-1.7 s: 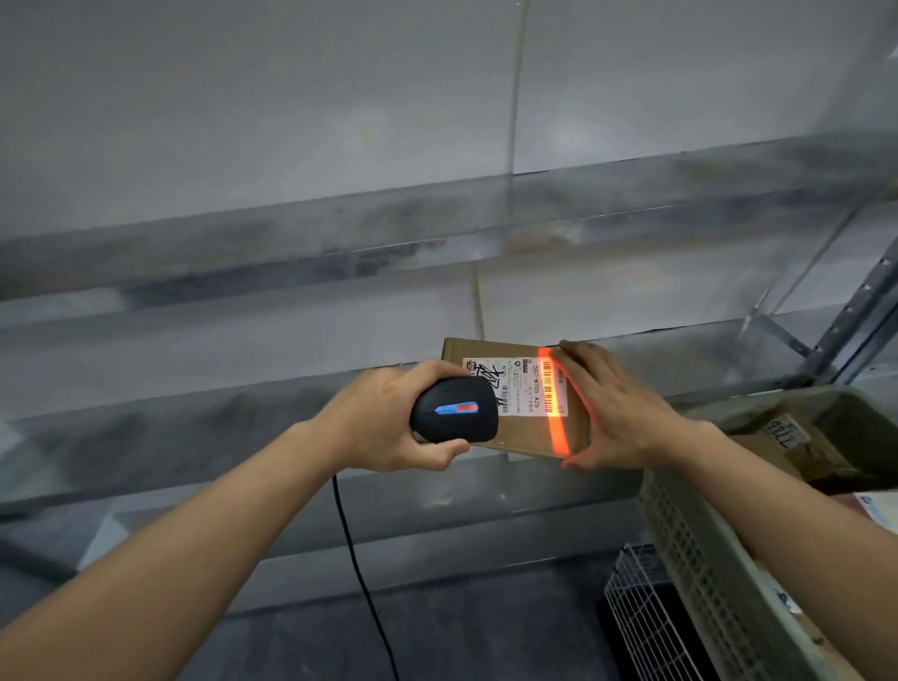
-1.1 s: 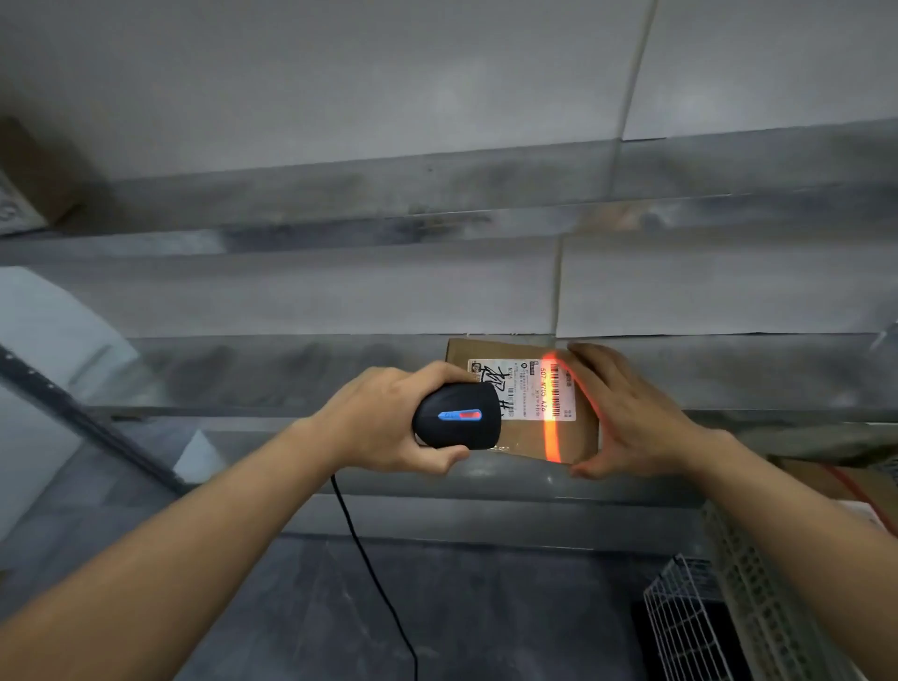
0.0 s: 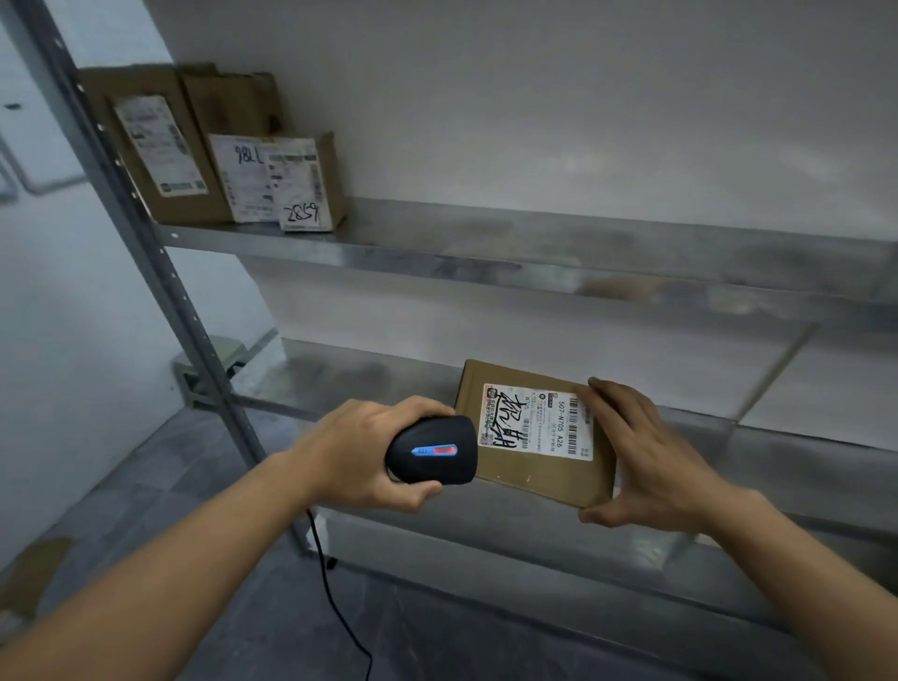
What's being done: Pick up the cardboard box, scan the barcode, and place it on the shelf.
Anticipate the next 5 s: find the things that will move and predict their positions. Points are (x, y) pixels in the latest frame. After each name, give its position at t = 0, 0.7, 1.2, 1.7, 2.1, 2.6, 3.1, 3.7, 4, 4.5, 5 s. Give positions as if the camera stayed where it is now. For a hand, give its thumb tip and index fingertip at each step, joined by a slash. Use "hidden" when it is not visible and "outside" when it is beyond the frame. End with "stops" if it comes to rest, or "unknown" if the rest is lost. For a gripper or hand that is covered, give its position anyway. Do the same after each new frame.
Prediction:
black barcode scanner: (432, 451) (287, 326) (284, 285) (259, 262) (259, 271) (276, 282) (393, 321) (707, 418) outside outside outside
cardboard box with bold black scribble on label: (537, 433) (428, 208) (418, 113) (376, 121) (362, 136) (353, 155) (353, 158) hidden hidden hidden hidden
left hand: (436, 486)/(452, 410) (308, 344)/(278, 299) (306, 299)/(272, 264) (275, 273)/(251, 241) (271, 281)/(256, 251) (285, 293)/(274, 261) (409, 343)/(395, 297) (710, 453)/(715, 394) outside outside outside
right hand: (579, 518)/(584, 381) (454, 340)/(516, 208) (384, 214)/(495, 152) (335, 195)/(440, 164) (326, 208)/(423, 179) (345, 229)/(409, 194) (458, 296)/(499, 259) (771, 518)/(854, 496) outside outside outside

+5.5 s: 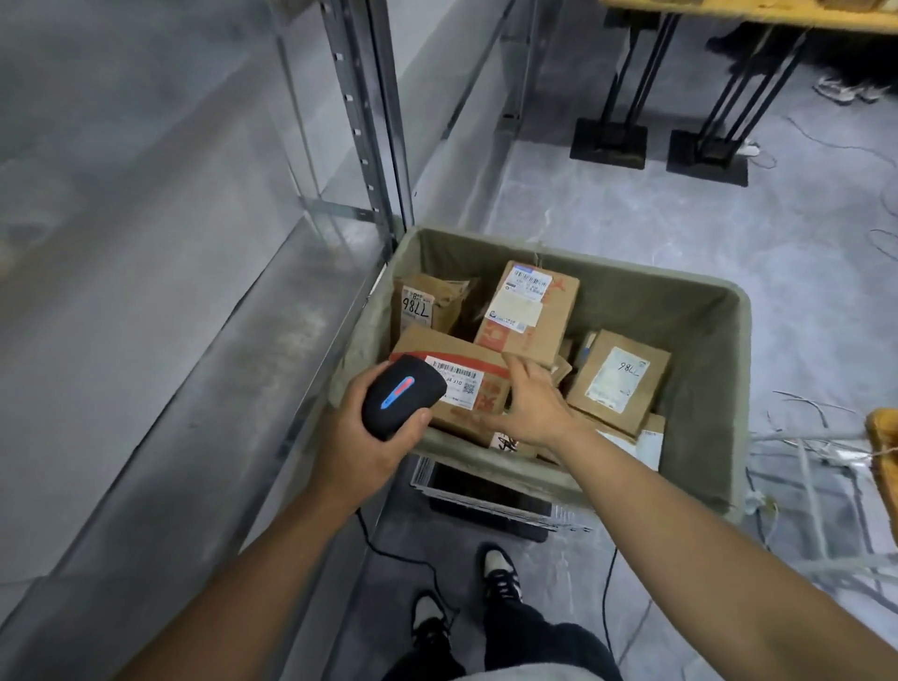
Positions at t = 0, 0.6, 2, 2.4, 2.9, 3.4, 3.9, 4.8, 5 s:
black barcode scanner: (401, 395) (404, 380) (389, 363) (366, 371) (300, 406) (267, 470) (244, 672) hidden hidden
cardboard box with curved red stripe: (456, 382) (452, 374) (457, 372) (471, 358) (428, 342) (389, 345) (326, 405) hidden hidden
left hand: (421, 419)/(391, 369) (428, 399)/(391, 356) (416, 380)/(378, 338) (395, 393)/(355, 346) (333, 434)/(288, 373) (312, 485)/(245, 443) (314, 678)/(208, 624) unknown
right hand: (470, 418)/(506, 350) (471, 431)/(489, 358) (459, 398)/(494, 351) (480, 400)/(521, 332) (448, 401)/(490, 301) (423, 418)/(457, 294) (379, 480)/(402, 341) unknown

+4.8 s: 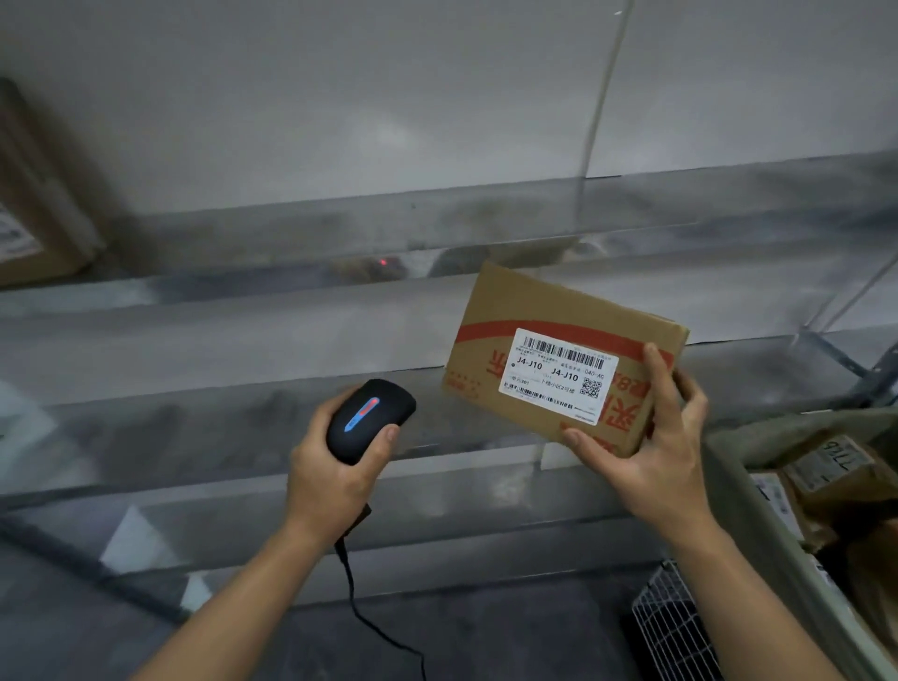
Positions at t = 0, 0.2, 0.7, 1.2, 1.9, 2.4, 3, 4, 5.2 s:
black barcode scanner: (368, 418) (276, 436) (46, 454) outside (39, 349) (59, 330) (208, 333) (695, 445) outside
cardboard box with curved red stripe: (564, 359) (470, 361) (191, 224) (127, 163) (118, 184) (108, 188) (100, 192) hidden hidden
left hand: (391, 429)/(360, 393) (300, 442)/(270, 412) (77, 457)/(32, 429) (21, 409)/outside (66, 354)/(20, 331) (84, 334)/(48, 308) (224, 347)/(212, 308) (714, 474)/(708, 419) outside
right hand: (569, 443)/(651, 346) (500, 456)/(569, 337) (267, 320)/(322, 185) (191, 240)/(208, 115) (182, 248)/(181, 138) (187, 251)/(186, 150) (278, 277)/(291, 223) (771, 586)/(829, 561) outside

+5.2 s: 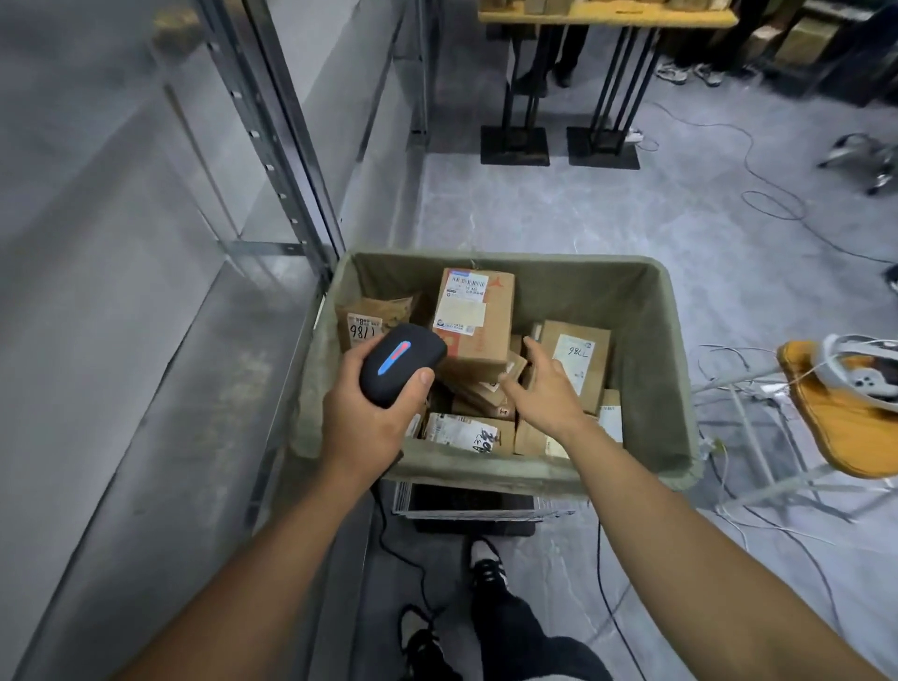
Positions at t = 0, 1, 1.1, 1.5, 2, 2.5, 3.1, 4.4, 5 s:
black barcode scanner: (400, 362) (403, 314) (397, 314) (386, 324) (371, 318) (314, 332) (289, 325) (282, 497) hidden
cardboard box with red print and yellow note: (471, 320) (443, 310) (442, 310) (441, 311) (449, 327) (431, 311) (441, 273) (430, 293) outside
left hand: (425, 370)/(390, 339) (427, 312)/(392, 297) (420, 314)/(386, 297) (408, 325)/(377, 307) (393, 319)/(360, 300) (341, 342)/(303, 307) (332, 329)/(268, 288) (381, 468)/(251, 438) unknown
right hand: (502, 376)/(527, 337) (444, 334)/(472, 295) (441, 335)/(470, 296) (441, 331)/(461, 293) (482, 321)/(481, 290) (474, 318)/(477, 279) (522, 315)/(519, 243) (564, 351)/(535, 265) outside

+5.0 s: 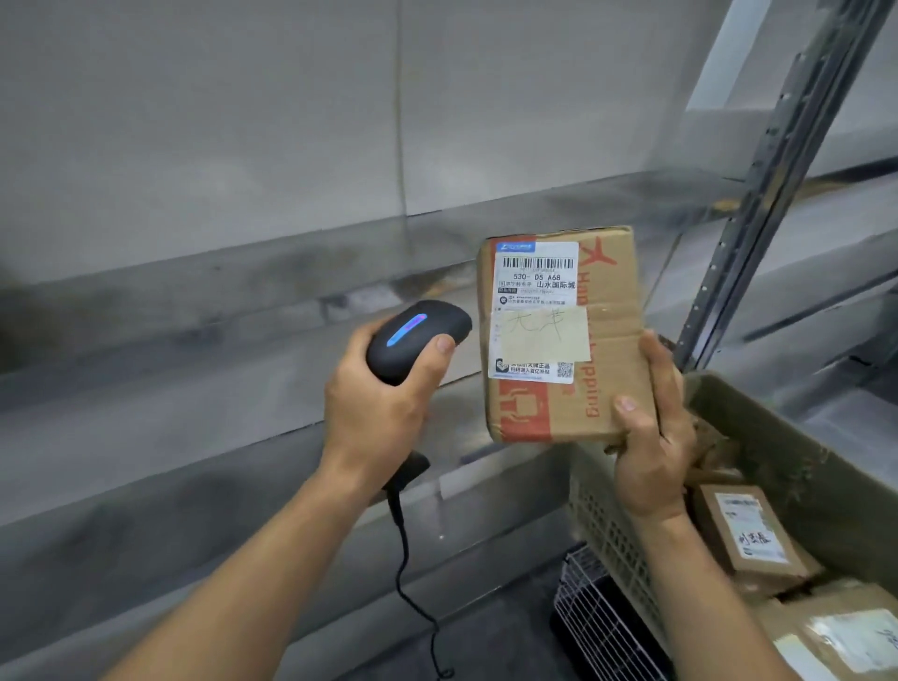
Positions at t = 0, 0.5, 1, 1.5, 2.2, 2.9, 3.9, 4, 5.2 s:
black barcode scanner: (414, 338) (18, 458) outside outside outside outside (399, 379) (458, 380) (736, 395)
cardboard box with red print and yellow note: (565, 336) (327, 349) (89, 282) outside outside outside hidden hidden hidden
small cardboard box with handwritten name: (748, 531) (748, 531) (748, 531) (748, 531) (748, 531) (748, 531) (748, 531) (748, 531) (753, 502)
left hand: (448, 336)/(415, 324) (53, 446)/(27, 425) outside outside outside outside (421, 386)/(398, 361) (479, 386)/(455, 360) (757, 402)/(736, 386)
right hand: (626, 394)/(635, 335) (407, 408)/(409, 334) (213, 340)/(203, 257) (122, 257)/(115, 179) (29, 269)/(49, 196) (100, 327)/(44, 253) (502, 447)/(512, 409) (561, 469)/(570, 431) (760, 511)/(792, 497)

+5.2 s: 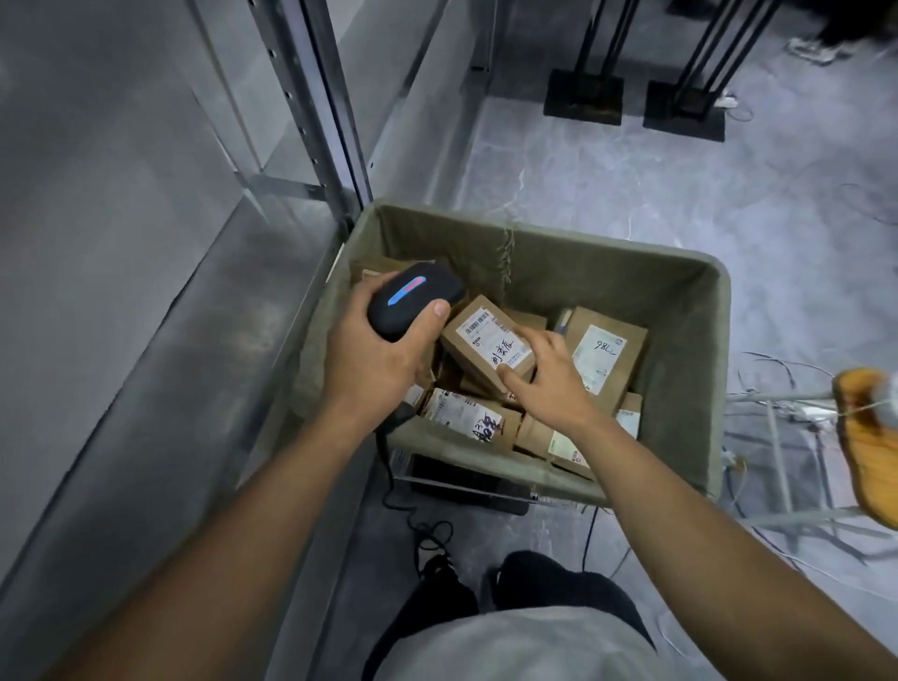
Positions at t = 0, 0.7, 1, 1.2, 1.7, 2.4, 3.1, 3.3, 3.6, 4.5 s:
black barcode scanner: (414, 298) (435, 307) (425, 319) (415, 321) (401, 331) (300, 458) outside outside outside hidden
small cardboard box with handwritten name: (490, 344) (492, 338) (492, 337) (494, 326) (487, 279) (380, 348) (249, 511) (211, 550) (119, 620) hidden
left hand: (440, 301)/(407, 276) (457, 305)/(425, 292) (449, 315)/(413, 303) (442, 319)/(404, 305) (438, 328)/(382, 306) (362, 471)/(268, 413) outside/(50, 680) outside outside unknown
right hand: (501, 367)/(515, 325) (494, 389)/(513, 338) (493, 388)/(513, 336) (495, 382)/(519, 325) (484, 358)/(523, 278) (431, 424)/(427, 295) (349, 552)/(314, 405) (322, 591)/(297, 428) (269, 630)/(241, 443) unknown

